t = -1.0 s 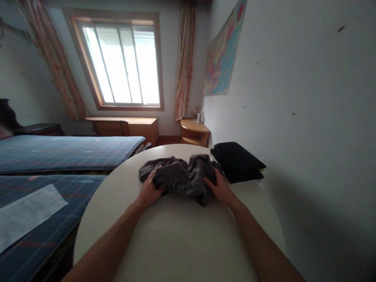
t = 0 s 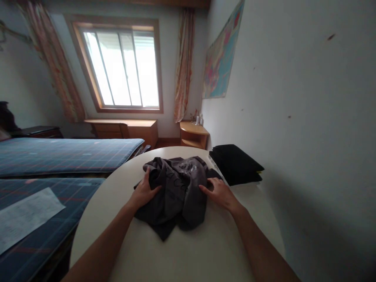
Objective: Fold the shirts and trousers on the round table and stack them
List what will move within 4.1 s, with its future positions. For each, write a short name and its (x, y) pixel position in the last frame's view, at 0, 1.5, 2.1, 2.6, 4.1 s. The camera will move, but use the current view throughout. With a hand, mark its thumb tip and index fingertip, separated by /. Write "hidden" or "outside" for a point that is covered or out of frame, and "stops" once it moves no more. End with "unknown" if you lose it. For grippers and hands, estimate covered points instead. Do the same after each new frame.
dark gray printed T-shirt: (175, 193) (175, 181) (174, 181) (174, 177) (178, 190)
right hand: (200, 187)/(205, 182) (218, 174)/(222, 173) (199, 212)/(199, 203) (218, 172)/(219, 175) (187, 228)/(191, 223)

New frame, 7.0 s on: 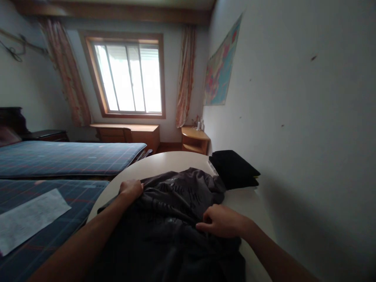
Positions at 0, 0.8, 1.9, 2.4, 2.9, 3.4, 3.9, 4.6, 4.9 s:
dark gray printed T-shirt: (173, 221) (175, 218) (171, 220) (177, 221) (175, 229) (172, 233) (168, 232) (170, 221) (171, 218)
right hand: (199, 223)/(206, 227) (200, 180)/(203, 180) (197, 180)/(195, 179) (193, 186)/(189, 180) (186, 188)/(185, 189) (184, 189)/(185, 188) (185, 172)/(183, 175) (202, 176)/(201, 172) (204, 185)/(207, 181)

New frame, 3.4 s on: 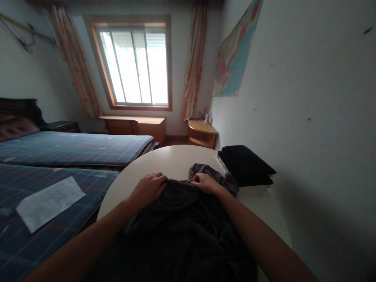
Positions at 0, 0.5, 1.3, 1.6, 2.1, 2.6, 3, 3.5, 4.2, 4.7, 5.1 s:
dark gray printed T-shirt: (181, 227) (176, 226) (178, 214) (179, 211) (177, 210) (177, 209) (176, 208) (174, 208) (174, 209) (168, 209) (170, 211)
left hand: (166, 184)/(167, 185) (161, 178)/(162, 178) (166, 178)/(164, 170) unknown
right hand: (192, 184)/(193, 183) (194, 167)/(192, 171) (210, 172)/(210, 168) (212, 180)/(216, 177) (210, 168)/(211, 158) (206, 180)/(208, 181) (211, 176)/(213, 173) (209, 174)/(212, 175) (209, 174)/(210, 172) (212, 222)/(206, 214) (214, 201)/(218, 203)

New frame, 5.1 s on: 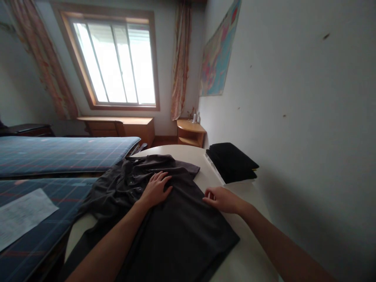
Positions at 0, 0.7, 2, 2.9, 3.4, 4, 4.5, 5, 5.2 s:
dark gray printed T-shirt: (157, 216) (158, 212) (166, 214) (168, 220) (165, 215) stops
left hand: (171, 187)/(172, 178) (213, 279)/(227, 244) (205, 272)/(201, 262) (164, 180)/(157, 173) (155, 177)/(145, 171) (170, 187)/(172, 177) (174, 196)/(180, 185) (176, 191)/(179, 180) (177, 193)/(179, 181)
right hand: (203, 201)/(207, 201) (205, 192)/(209, 191) (212, 184)/(212, 182) (203, 181)/(203, 180) (202, 162)/(203, 162) (192, 168)/(195, 164) (203, 168)/(204, 166) (204, 154)/(202, 152) (205, 154)/(201, 153)

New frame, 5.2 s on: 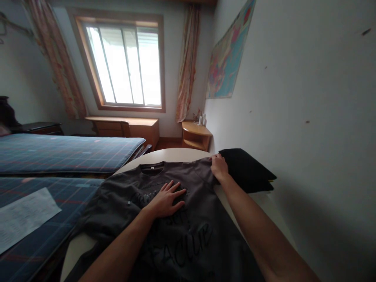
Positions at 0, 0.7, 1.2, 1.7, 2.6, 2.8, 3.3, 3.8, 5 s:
dark gray printed T-shirt: (172, 224) (169, 225) (168, 225) (169, 225) (172, 223) (171, 223) (173, 220) (173, 216) (171, 220)
left hand: (184, 203)/(186, 189) (172, 191)/(174, 177) (174, 191)/(175, 179) (180, 191)/(179, 180) (173, 187)/(172, 181) (163, 185)/(159, 179) (165, 176)/(165, 169) (177, 169)/(176, 163) (192, 175)/(190, 171)
right hand: (214, 161)/(210, 159) (187, 190)/(191, 181) (201, 179)/(203, 178) (207, 176)/(209, 176) (216, 182)/(214, 175) (217, 182)/(211, 176) (215, 180)/(212, 176) (215, 180)/(213, 174) (213, 183)/(207, 178)

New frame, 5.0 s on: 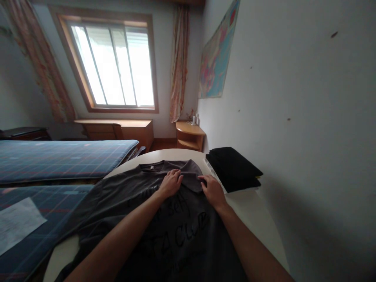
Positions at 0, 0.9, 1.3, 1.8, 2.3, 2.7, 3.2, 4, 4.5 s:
dark gray printed T-shirt: (162, 222) (150, 226) (148, 223) (149, 222) (148, 221) (148, 219) (154, 214) (168, 218) (165, 216)
right hand: (203, 183)/(198, 178) (184, 211)/(181, 201) (173, 226)/(165, 222) (191, 209)/(195, 210) (186, 223)/(183, 216) (185, 226)/(181, 220) (194, 210)/(187, 205) (205, 207)/(202, 204) (204, 206)/(202, 203)

